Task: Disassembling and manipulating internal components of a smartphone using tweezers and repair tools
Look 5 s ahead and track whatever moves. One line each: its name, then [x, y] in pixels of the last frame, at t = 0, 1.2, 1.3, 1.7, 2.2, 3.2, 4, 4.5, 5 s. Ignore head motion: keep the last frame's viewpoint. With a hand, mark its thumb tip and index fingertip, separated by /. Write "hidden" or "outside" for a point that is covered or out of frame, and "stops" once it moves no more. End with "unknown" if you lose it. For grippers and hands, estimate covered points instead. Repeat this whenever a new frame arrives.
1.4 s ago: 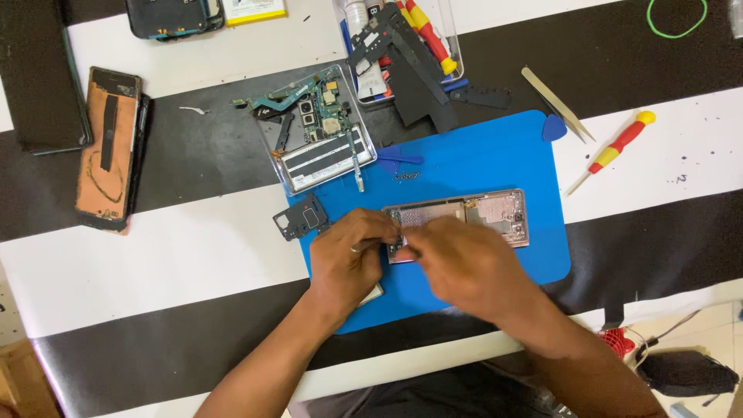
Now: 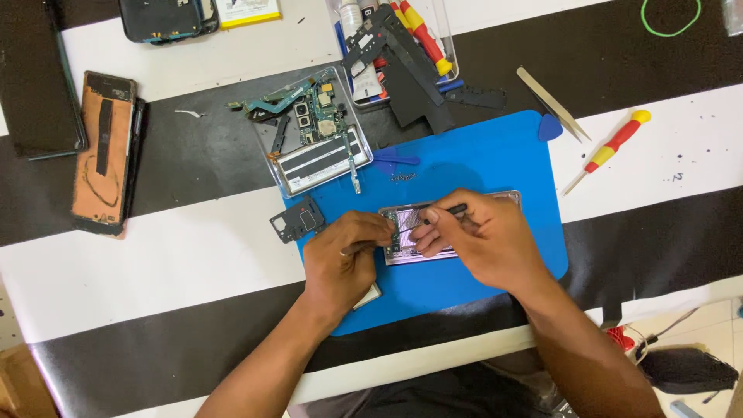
thin black-handled precision screwdriver: [432, 219] [434, 217] [434, 215] [430, 232] [419, 237] [433, 217] [425, 230] [429, 228] [430, 224]
right hand: [430, 215]/[419, 223] [437, 210]/[424, 220] [435, 206]/[424, 215] [427, 227]/[419, 224] [414, 236]/[416, 235] [433, 210]/[422, 215] [424, 228]/[413, 226] [427, 222]/[419, 225] [429, 220]/[419, 224]

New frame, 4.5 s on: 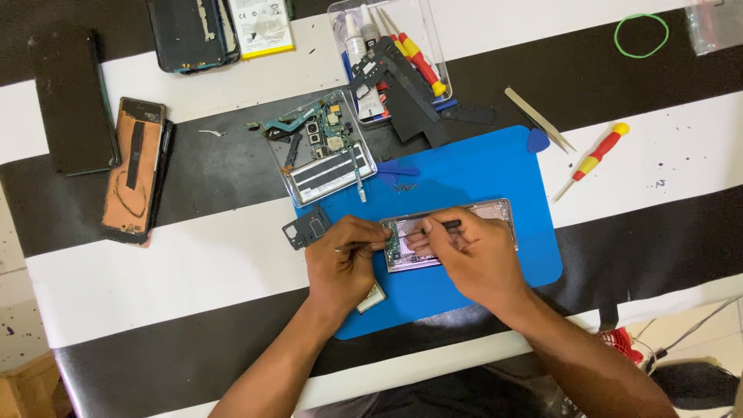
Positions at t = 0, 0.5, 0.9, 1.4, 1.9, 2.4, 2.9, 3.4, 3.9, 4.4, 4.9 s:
right hand: [427, 225]/[419, 228] [429, 223]/[419, 228] [427, 216]/[415, 221] [426, 227]/[417, 227] [425, 234]/[419, 233] [406, 244]/[406, 243] [422, 231]/[418, 234] [426, 216]/[416, 220] [425, 238]/[416, 236] [426, 235]/[421, 238] [429, 238]/[423, 240]

